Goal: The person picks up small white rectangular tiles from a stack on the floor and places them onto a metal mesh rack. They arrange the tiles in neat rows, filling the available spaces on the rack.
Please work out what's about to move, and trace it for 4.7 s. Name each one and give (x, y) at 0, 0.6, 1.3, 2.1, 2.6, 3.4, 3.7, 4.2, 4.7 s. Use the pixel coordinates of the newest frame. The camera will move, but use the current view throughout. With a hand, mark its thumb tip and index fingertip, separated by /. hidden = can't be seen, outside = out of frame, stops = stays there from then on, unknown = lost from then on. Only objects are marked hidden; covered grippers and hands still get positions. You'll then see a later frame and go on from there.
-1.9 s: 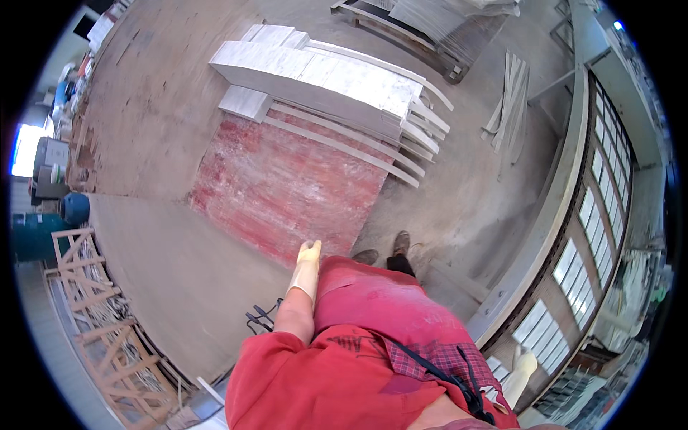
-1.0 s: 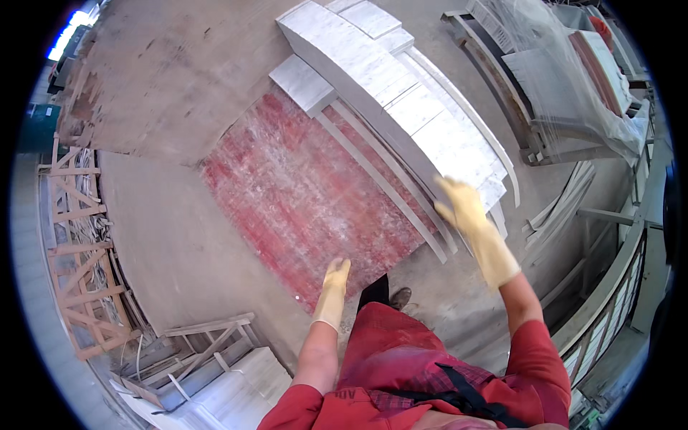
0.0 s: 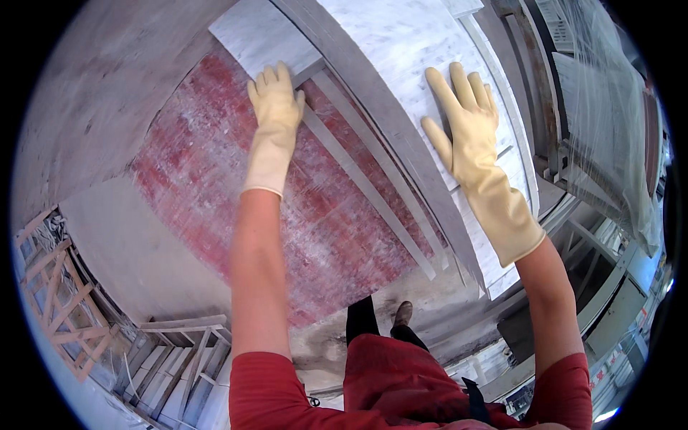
small stack of white marble tiles: hidden (305, 67) (339, 209) (376, 335) (429, 394) outside outside outside outside
left hand: (299, 94)/(281, 65) (299, 89)/(286, 55) (350, 219)/(332, 202) (384, 344)/(363, 316) (423, 393)/(424, 368) outside/(437, 423) outside (462, 413)/(469, 399) (461, 406)/(466, 391)
right hand: (427, 120)/(431, 73) (431, 126)/(434, 76) (429, 121)/(436, 75) (403, 335)/(419, 304) (435, 403)/(433, 378) outside outside outside outside

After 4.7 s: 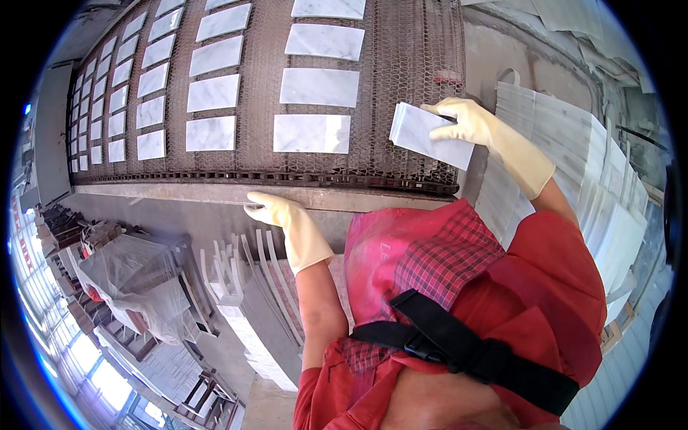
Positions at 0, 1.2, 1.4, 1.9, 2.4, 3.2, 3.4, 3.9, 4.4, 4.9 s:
small stack of white marble tiles: (432, 135) (430, 142) (430, 142) (430, 142) (430, 142) (421, 132) (417, 129) (416, 134) stops
left hand: (248, 193)/(245, 205) (260, 199)/(254, 213) (261, 203)/(256, 217) (263, 206)/(259, 217) (267, 208)/(261, 220) (263, 187)/(257, 201) (264, 184)/(257, 198) (265, 187)/(259, 196) stops
right hand: (435, 143)/(424, 106) (365, 7)/outside outside outside outside (425, 157)/(420, 102) (424, 152)/(414, 96) (432, 147)/(413, 90) (435, 110)/(413, 62) (438, 96)/(416, 49)

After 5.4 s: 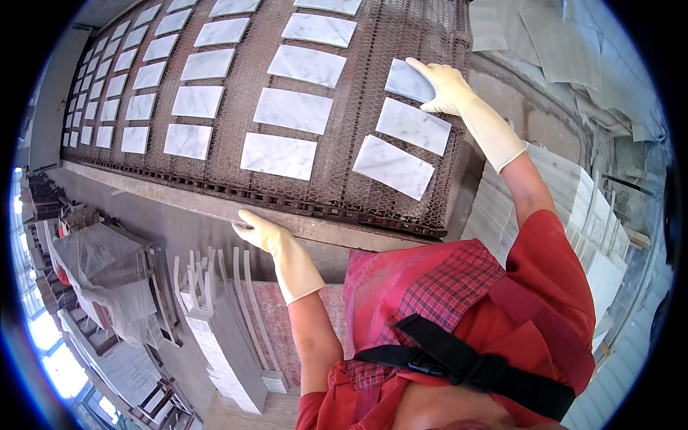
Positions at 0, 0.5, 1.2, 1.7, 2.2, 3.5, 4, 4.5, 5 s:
white marble tile: (413, 126) (413, 126) (413, 126) (413, 126) (413, 126) (413, 126) (413, 126) (413, 126) (399, 126)
white marble tile: (417, 81) (425, 49) (425, 53) (425, 53) (425, 53) (425, 53) (419, 54) (416, 54) (426, 60)
white marble tile: hidden hidden hidden (391, 168) (403, 150) (433, 31) stops
left hand: (240, 210)/(233, 216) (242, 214)/(237, 224) (246, 208)/(238, 218) (250, 208)/(241, 217) (248, 220)/(242, 228) (253, 222)/(247, 230) (255, 222)/(250, 230) stops
right hand: (426, 107)/(409, 61) (430, 72)/(421, 32) (393, 191)/(388, 138) (403, 194)/(388, 144) (413, 176)/(398, 123) (414, 111)/(398, 72) (425, 71)/(420, 40) (421, 67)/(416, 39) (401, 149)/(391, 111)

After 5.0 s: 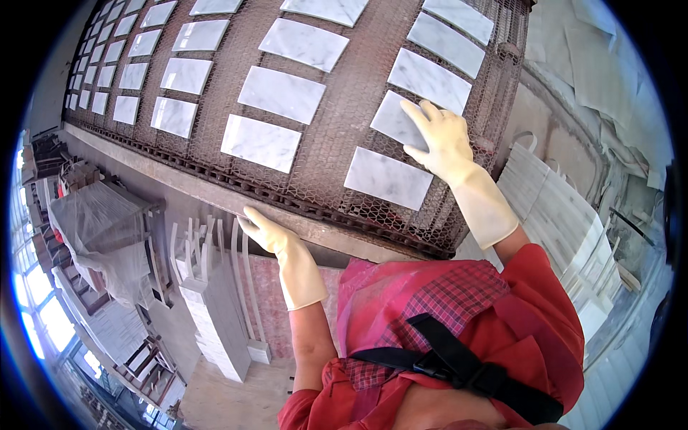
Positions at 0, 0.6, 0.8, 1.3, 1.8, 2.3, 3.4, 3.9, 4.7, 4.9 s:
white marble tile: (409, 124) (407, 126) (417, 134) stops
white marble tile: (429, 81) (429, 81) (429, 81) (423, 74) (458, 100) stops
left hand: (245, 208)/(238, 213) (248, 207)/(242, 212) (248, 208)/(242, 213) (256, 198)/(246, 202) (269, 269)/(263, 267) (283, 309)/(288, 304) (339, 322)/(350, 312) (351, 357)/(361, 345) (259, 348)/(258, 355) (260, 345)/(258, 352)
right hand: (409, 147)/(403, 103) (405, 146)/(397, 106) (418, 116)/(418, 78) (427, 88)/(435, 57) (417, 79)/(421, 49) (210, 283)/(188, 285) (220, 327)/(218, 329) (222, 343)/(219, 344) (221, 351)/(217, 357) (221, 350)/(217, 355)

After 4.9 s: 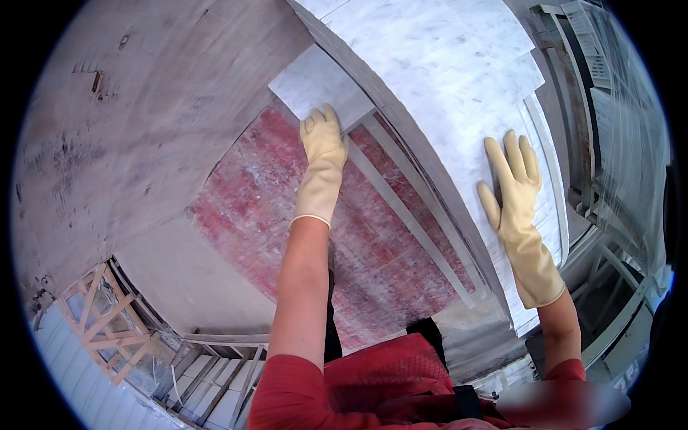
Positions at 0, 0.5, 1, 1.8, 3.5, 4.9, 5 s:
thick stack of white marble tiles: (342, 107) (354, 113) (363, 179) (442, 379) outside outside outside
left hand: (345, 137)/(328, 106) (355, 138)/(345, 96) (377, 185)/(340, 158) (443, 376)/(426, 343) outside (485, 423)/(493, 411) (485, 423)/(492, 410)
right hand: (483, 185)/(489, 142) (484, 188)/(493, 144) (481, 185)/(490, 143) (470, 372)/(476, 332) outside outside outside

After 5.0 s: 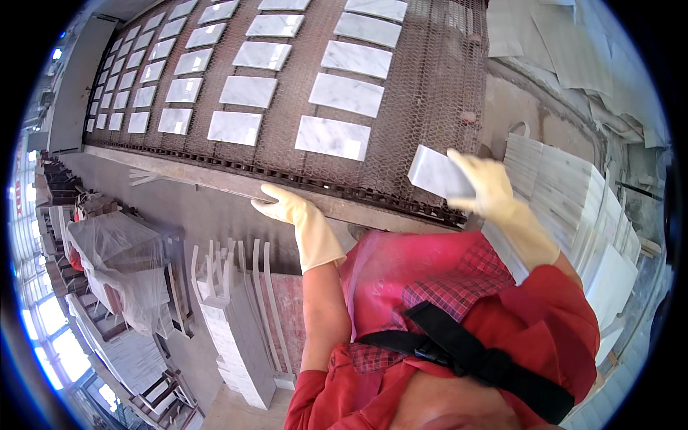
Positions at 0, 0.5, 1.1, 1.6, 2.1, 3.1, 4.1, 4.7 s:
white marble tile: hidden (444, 133) outside outside hidden hidden hidden hidden
white marble tile: hidden hidden hidden hidden hidden (438, 124) (444, 97) (441, 97)
left hand: (264, 184)/(253, 200) (268, 187)/(255, 204) (267, 201)/(254, 217) (269, 194)/(257, 213) (269, 189)/(256, 208) (274, 186)/(258, 207) (276, 194)/(259, 213) (278, 194)/(261, 215)
right hand: (454, 199)/(452, 154) (462, 168)/(447, 110) outside outside (449, 176)/(447, 130) (445, 152)/(433, 100) (450, 116)/(435, 74) (447, 118)/(429, 76)

